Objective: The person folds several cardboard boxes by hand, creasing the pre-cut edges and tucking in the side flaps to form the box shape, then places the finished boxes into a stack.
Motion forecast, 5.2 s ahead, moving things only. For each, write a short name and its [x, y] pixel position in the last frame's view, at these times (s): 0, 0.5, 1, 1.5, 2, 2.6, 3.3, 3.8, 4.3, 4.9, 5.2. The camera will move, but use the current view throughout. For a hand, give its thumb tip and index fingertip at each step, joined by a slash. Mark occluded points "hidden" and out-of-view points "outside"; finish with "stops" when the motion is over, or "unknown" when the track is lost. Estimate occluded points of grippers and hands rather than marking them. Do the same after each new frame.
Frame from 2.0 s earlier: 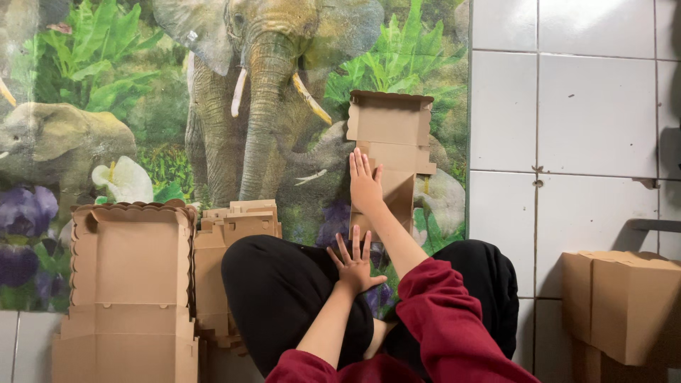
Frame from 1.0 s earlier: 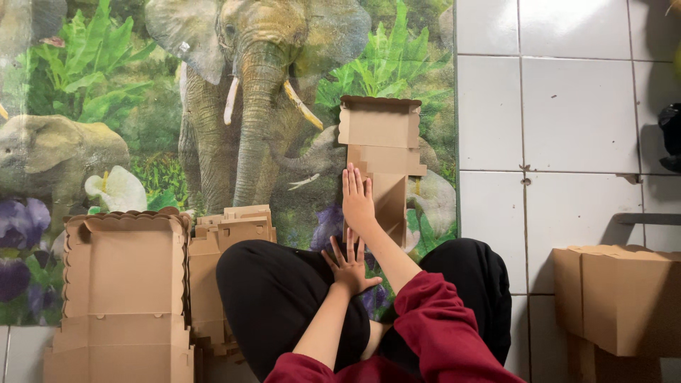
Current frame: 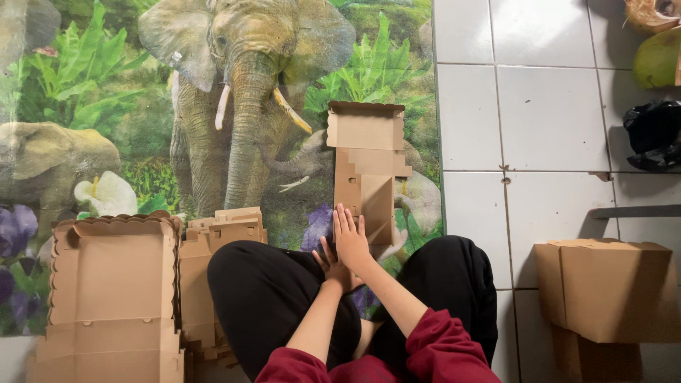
small brown cardboard box with scalloped lid: [366, 176] [365, 175] [367, 174] [367, 171] [366, 173] [367, 174] [367, 176] [367, 178] [376, 191] [373, 186] [371, 187]
left hand: [365, 275]/[352, 243] [373, 278]/[352, 243] [371, 278]/[351, 236] [371, 279]/[351, 234] [372, 279]/[350, 238] [369, 278]/[351, 240] [376, 281]/[353, 236] [375, 283]/[353, 238] [348, 259]/[344, 241] [375, 268]/[360, 228] [374, 277]/[359, 232]
right hand: [338, 236]/[335, 212] [342, 222]/[334, 199] [343, 200]/[335, 178] [346, 176]/[337, 151] [346, 210]/[340, 188] [353, 249]/[347, 226] [406, 230]/[403, 214] [391, 244]/[394, 216] [393, 249]/[402, 220] [392, 215]/[392, 206] [405, 197]/[415, 193]

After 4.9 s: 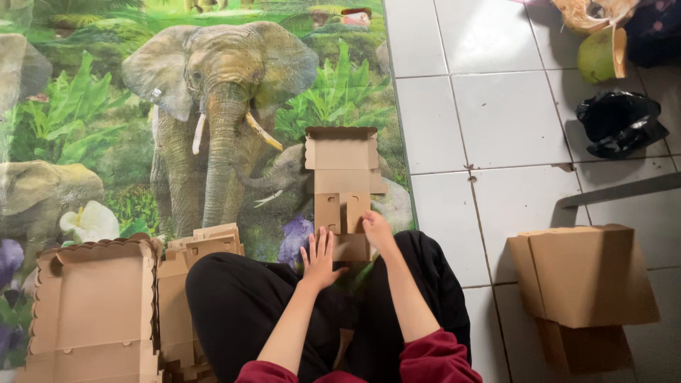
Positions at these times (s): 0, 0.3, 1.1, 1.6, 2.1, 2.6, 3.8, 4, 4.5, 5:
left hand: [348, 270]/[331, 232] [347, 279]/[331, 236] [347, 282]/[330, 236] [347, 278]/[329, 233] [347, 278]/[329, 233] [347, 277]/[329, 233] [344, 274]/[331, 233] [337, 261]/[329, 230] [279, 264]/[280, 249] outside/[62, 378]
right hand: [365, 220]/[365, 212] [375, 201]/[386, 197] [367, 219]/[359, 185] [360, 198]/[358, 172] [360, 212]/[357, 189] [361, 197]/[357, 172] [480, 312]/[477, 321] [482, 332]/[498, 348] [482, 327]/[481, 316] [552, 368]/[536, 345]

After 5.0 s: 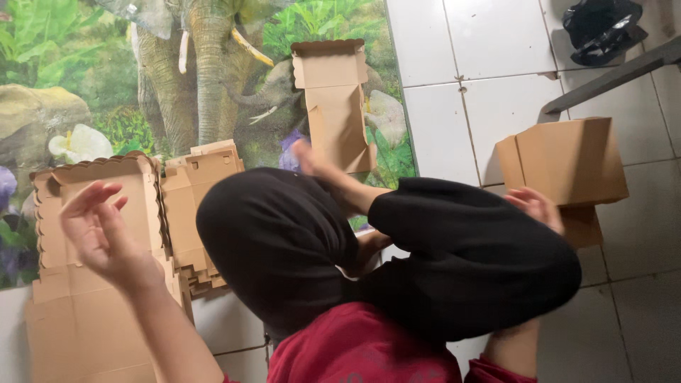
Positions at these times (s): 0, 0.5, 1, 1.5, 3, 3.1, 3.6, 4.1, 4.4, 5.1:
small brown cardboard box with scalloped lid: [335, 109] [335, 109] [335, 106] [337, 104] [340, 98] [340, 97] [343, 94] stops
left hand: [99, 201]/[97, 191] [271, 134]/[278, 124] [339, 136]/[322, 130] [313, 133]/[312, 129] [342, 149]/[340, 151] [343, 148]/[342, 150] [340, 155]/[343, 148] [335, 162]/[345, 150] [337, 155]/[342, 142] [335, 154]/[336, 138]
right hand: [534, 203]/[521, 193] [582, 140]/[581, 137] [322, 172]/[327, 167] [328, 168]/[333, 169] [349, 145]/[351, 146] [348, 144]/[351, 146] [350, 143]/[353, 144] [345, 148]/[348, 148] [340, 156]/[344, 147] [345, 147]/[349, 146]

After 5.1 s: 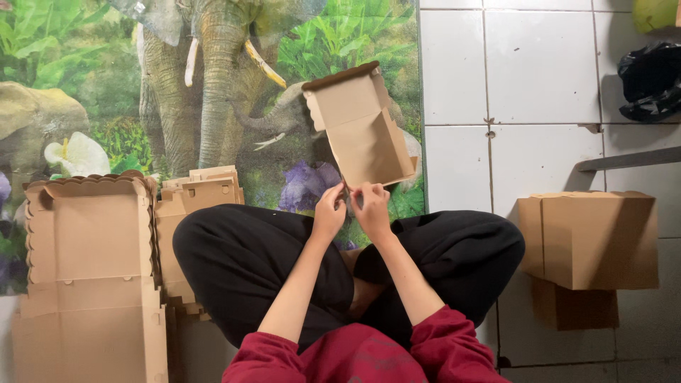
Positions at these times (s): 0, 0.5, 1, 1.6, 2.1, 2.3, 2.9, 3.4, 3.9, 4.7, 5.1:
small brown cardboard box with scalloped lid: [358, 130] [357, 130] [351, 141] [338, 145] [327, 136] stops
left hand: [341, 202]/[344, 183] [327, 200]/[327, 183] [339, 195]/[341, 189] [355, 218]/[353, 219] [350, 201]/[348, 201] [349, 197]/[343, 194] [351, 196]/[344, 199] [345, 193]/[343, 195] [347, 198]/[344, 197] [349, 199]/[346, 195] [350, 201]/[349, 195]
right hand: [352, 196]/[356, 197] [398, 172]/[395, 164] [376, 188]/[382, 189] [378, 183]/[377, 185] [380, 179]/[378, 181] [374, 180]/[371, 183] [354, 192]/[358, 194] [348, 192]/[355, 196] stops

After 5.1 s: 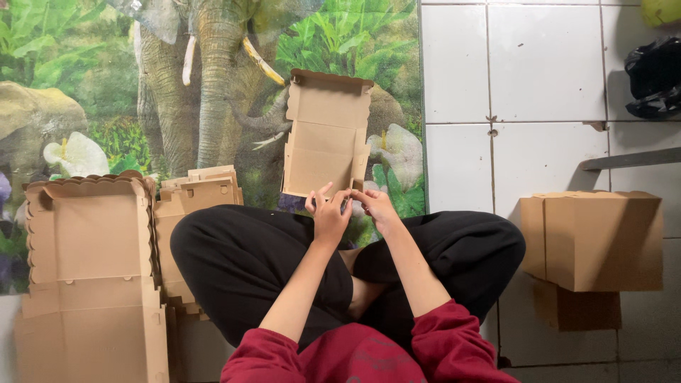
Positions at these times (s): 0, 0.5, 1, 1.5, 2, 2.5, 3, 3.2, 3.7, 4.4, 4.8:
small brown cardboard box with scalloped lid: [327, 135] [326, 136] [325, 135] [325, 136] [338, 137] [343, 138] [345, 150] [347, 154] [349, 155] stops
left hand: [349, 201]/[348, 194] [348, 201]/[348, 194] [348, 200]/[349, 192] [349, 198]/[350, 191] [365, 212]/[369, 193] [362, 216]/[368, 193] [367, 216]/[375, 196] [351, 207]/[364, 193] [309, 180]/[305, 175] [327, 186]/[324, 182] [329, 185]/[326, 179]
right hand: [349, 191]/[353, 196] [348, 191]/[352, 196] [352, 193]/[355, 197] [357, 193]/[359, 193] [370, 191]/[370, 193] [368, 194]/[367, 195] [372, 200]/[380, 200] [379, 207]/[391, 189] [383, 205]/[388, 181] [389, 199]/[399, 174] [361, 176]/[354, 161]

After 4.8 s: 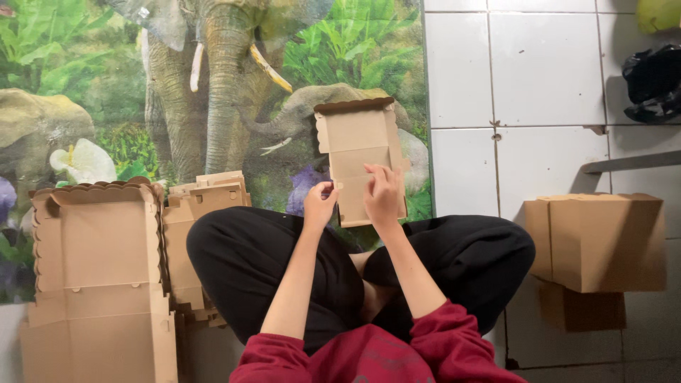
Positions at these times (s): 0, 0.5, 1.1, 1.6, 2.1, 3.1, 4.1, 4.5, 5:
small brown cardboard box with scalloped lid: [362, 161] [362, 162] [367, 178] [368, 179] [367, 180] [368, 180] [365, 179] stops
right hand: [371, 181]/[364, 167] [337, 157]/[335, 153] [344, 178]/[345, 176] [344, 189]/[345, 184] [342, 189]/[343, 185] [342, 185]/[341, 187] [326, 192]/[335, 192] [332, 188]/[335, 191] [342, 196]/[356, 200]

